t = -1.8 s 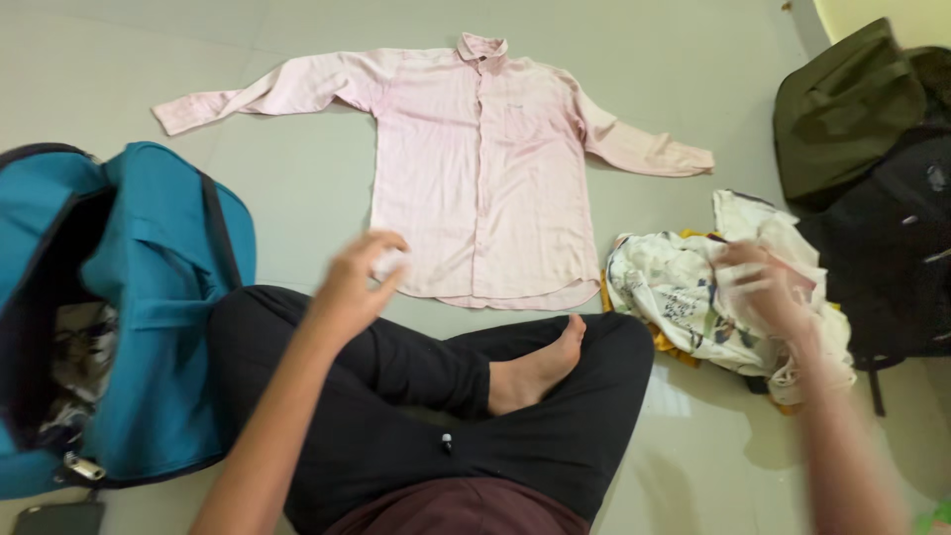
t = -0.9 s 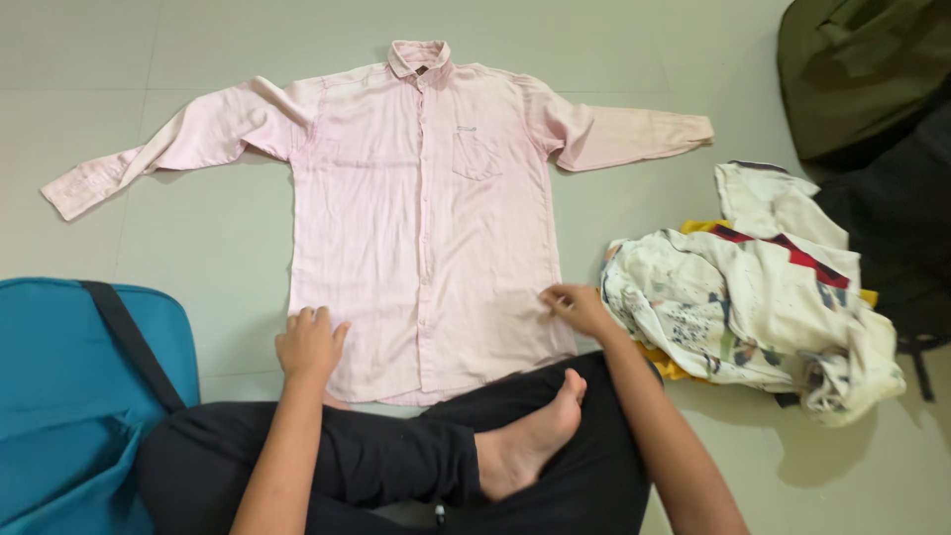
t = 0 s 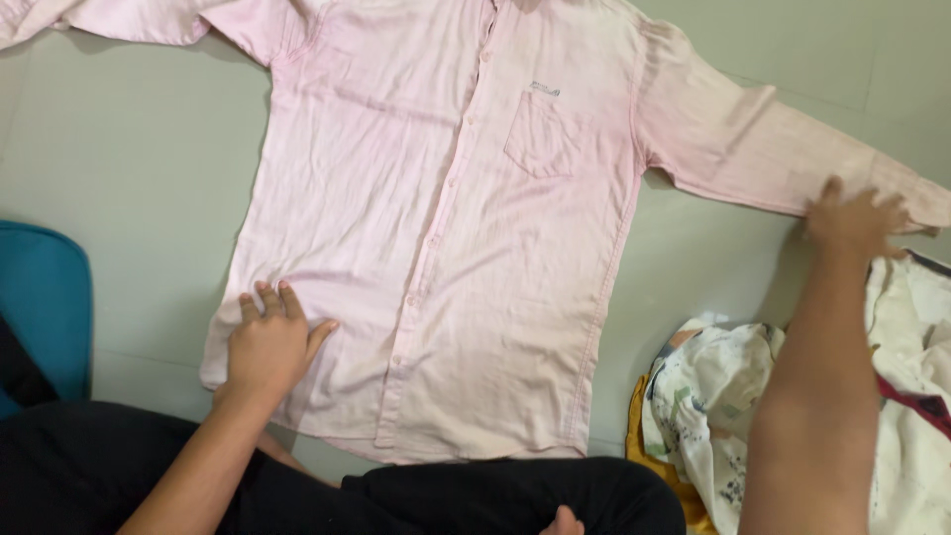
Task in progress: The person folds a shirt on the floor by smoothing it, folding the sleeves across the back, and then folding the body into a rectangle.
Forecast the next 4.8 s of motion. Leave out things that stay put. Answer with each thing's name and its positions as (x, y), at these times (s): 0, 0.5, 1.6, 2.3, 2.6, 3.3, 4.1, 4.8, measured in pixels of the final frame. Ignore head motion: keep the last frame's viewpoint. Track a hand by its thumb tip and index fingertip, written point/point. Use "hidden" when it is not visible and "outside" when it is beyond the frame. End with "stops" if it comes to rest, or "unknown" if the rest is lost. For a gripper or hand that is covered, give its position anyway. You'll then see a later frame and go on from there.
pink long-sleeved shirt: (443, 201) (480, 199) (496, 198) (481, 192) (479, 210) (410, 375) (379, 506) (386, 463)
left hand: (334, 325)/(279, 284) (349, 294)/(327, 279) outside (326, 246)/(288, 189) (316, 318)/(306, 281) (99, 453)/(120, 403) outside/(178, 533) outside/(246, 490)
right hand: (833, 183)/(874, 189) (584, 260)/(617, 228) (624, 289)/(658, 266) (617, 305)/(644, 274) (565, 382)/(622, 367) outside/(630, 486) outside (236, 529)/(241, 489)

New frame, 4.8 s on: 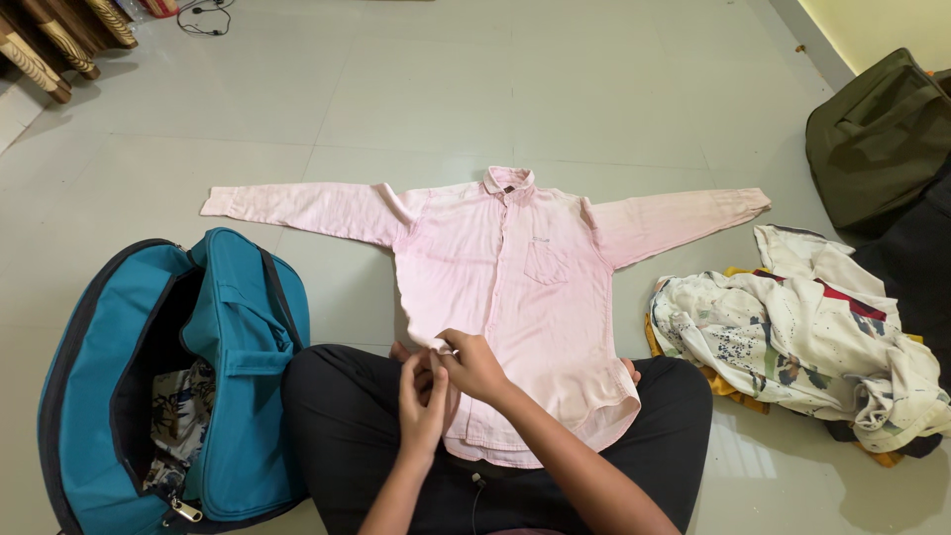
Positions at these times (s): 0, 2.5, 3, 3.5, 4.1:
pink long-sleeved shirt: (502, 305) (555, 123) (590, 102) (593, 159) (549, 63)
left hand: (442, 374)/(431, 355) (658, 384)/(673, 386) (649, 378)/(677, 411) (603, 188)/(613, 176) outside

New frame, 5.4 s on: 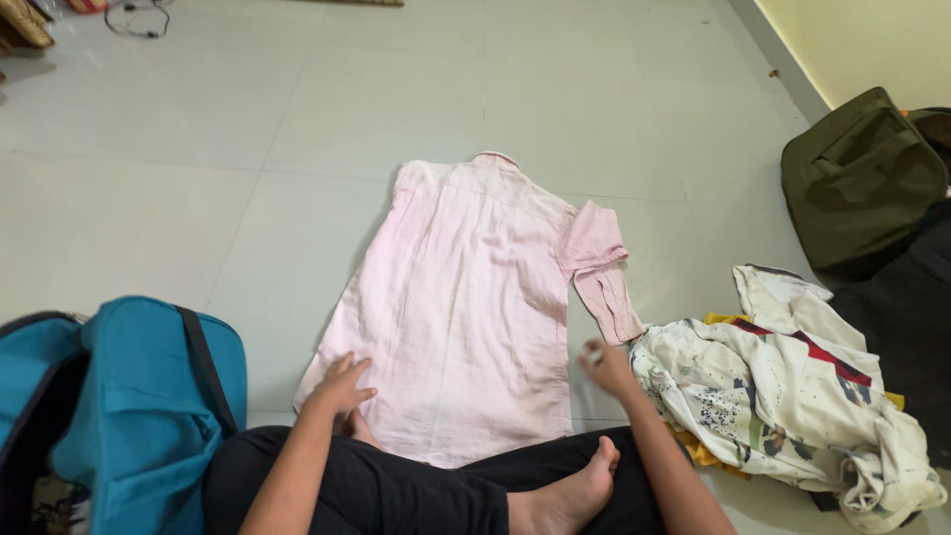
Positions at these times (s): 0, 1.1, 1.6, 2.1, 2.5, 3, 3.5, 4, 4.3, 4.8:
pink long-sleeved shirt: (458, 305) (449, 304) (444, 302) (446, 306) (451, 305) (452, 305) (454, 298) (405, 265) (399, 271) (395, 270)
left hand: (373, 392)/(369, 359) (360, 387)/(353, 354) (350, 387)/(347, 354) (339, 370)/(329, 344) (332, 359)/(303, 335) (346, 361)/(346, 339) (382, 363)/(330, 354) (319, 289)/(304, 276) (400, 353)/(361, 331) (343, 346)/(304, 341)
right hand: (580, 356)/(587, 343) (765, 213)/(778, 208) (808, 201)/(835, 187) (772, 230)/(808, 212) (550, 285)/(551, 264) (499, 294)/(503, 273) (569, 251)/(582, 239) (523, 369)/(537, 357) (580, 366)/(584, 325) (629, 380)/(634, 362)

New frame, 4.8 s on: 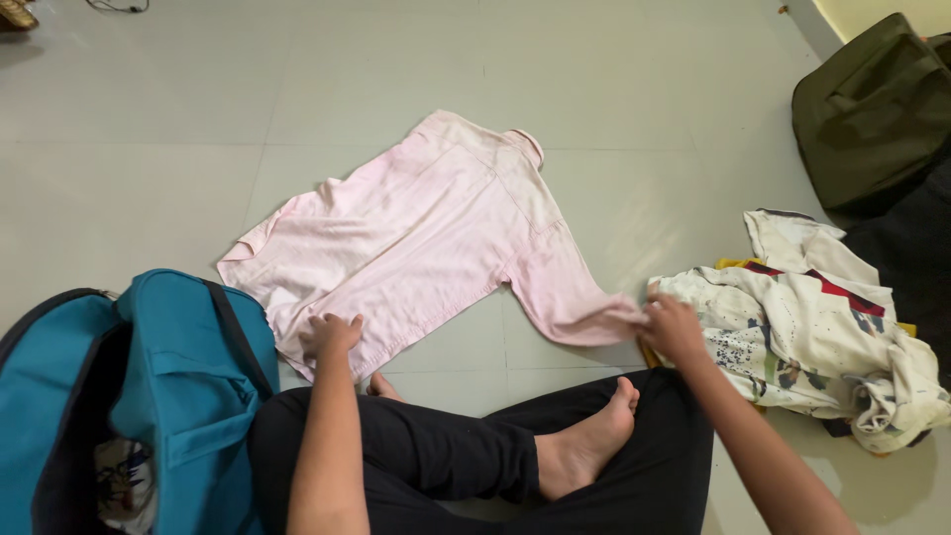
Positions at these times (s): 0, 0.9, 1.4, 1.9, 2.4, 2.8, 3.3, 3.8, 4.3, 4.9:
pink long-sleeved shirt: (409, 241) (446, 282) (450, 290) (455, 295) (453, 293) (453, 291) (453, 305) (458, 302) (460, 309) (451, 317)
left hand: (364, 316)/(326, 314) (377, 322)/(339, 317) (375, 360)/(339, 292) (368, 367)/(333, 299) (360, 251)/(341, 229) (340, 215)/(338, 214) (343, 222)/(342, 221) (354, 207)/(354, 206) (313, 263)/(310, 257) (311, 307)/(307, 302)
right hand: (641, 334)/(647, 316) (634, 399)/(643, 381) (565, 302)/(567, 277) (572, 308)/(575, 283) (576, 225)/(584, 212) (590, 212)/(596, 210) (590, 251)/(595, 247) (593, 267)/(594, 266) (596, 303)/(598, 299) (457, 234)/(456, 224)

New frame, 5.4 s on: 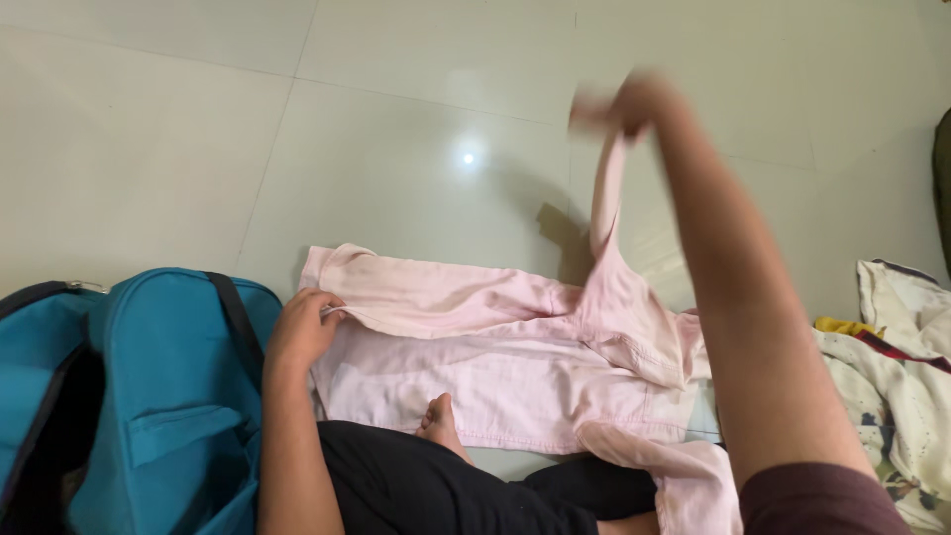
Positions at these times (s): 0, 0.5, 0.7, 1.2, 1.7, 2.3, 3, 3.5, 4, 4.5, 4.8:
pink long-sleeved shirt: (498, 349) (510, 335) (506, 344) (497, 306) (490, 301) (501, 312) (508, 294) stops
left hand: (342, 314)/(338, 306) (340, 286)/(335, 281) (336, 282)/(330, 277) (365, 168)/(354, 145) (440, 243)/(417, 212) (439, 246)/(415, 214) (415, 280)/(386, 248) (362, 396)/(348, 376) (360, 419)/(345, 383) (341, 420)/(343, 398) (342, 425)/(344, 399)
right hand: (598, 89)/(607, 72) (638, 213)/(647, 182) (638, 261)/(660, 240) (676, 231)/(685, 218) (573, 179)/(578, 154) (608, 138)/(625, 114) (730, 401)/(729, 388) (672, 422)/(691, 421) stops

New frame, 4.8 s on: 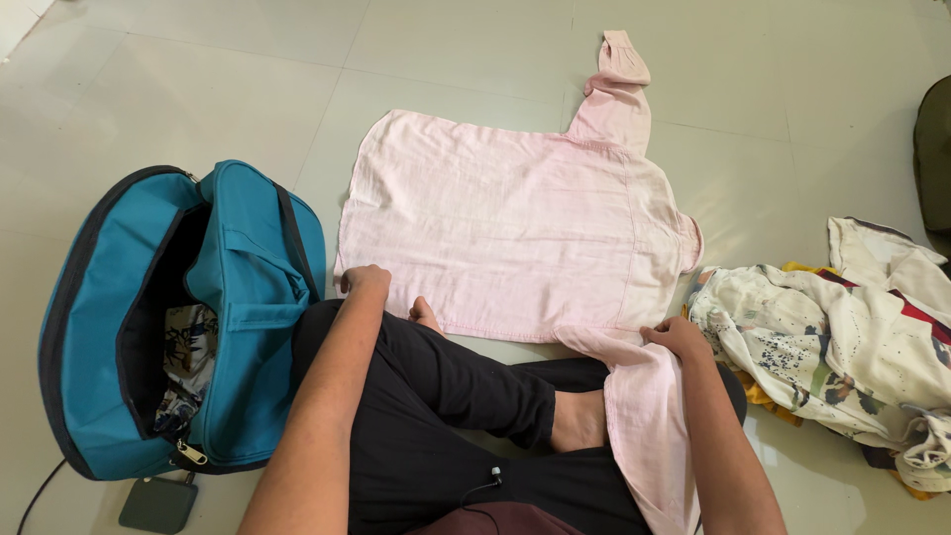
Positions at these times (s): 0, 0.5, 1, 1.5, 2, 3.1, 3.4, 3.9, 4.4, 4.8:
pink long-sleeved shirt: (510, 230) (510, 230) (508, 232) (512, 224) (512, 210) stops
left hand: (371, 303)/(374, 289) (370, 309)/(368, 299) (373, 305)/(374, 296) (377, 285)/(372, 279) (378, 248)/(376, 246) (379, 227)/(377, 228) (378, 221)/(377, 221) (365, 242)/(381, 241) (380, 270)/(375, 248) (385, 266)/(373, 248)
right hand: (638, 333)/(658, 336) (638, 333)/(657, 337) (643, 329)/(656, 330) (667, 308)/(669, 316) (681, 296)/(676, 303) (673, 257)/(672, 261) (669, 249)/(668, 253) (664, 251)/(664, 257) (658, 257)/(660, 263) (658, 262)/(659, 268)

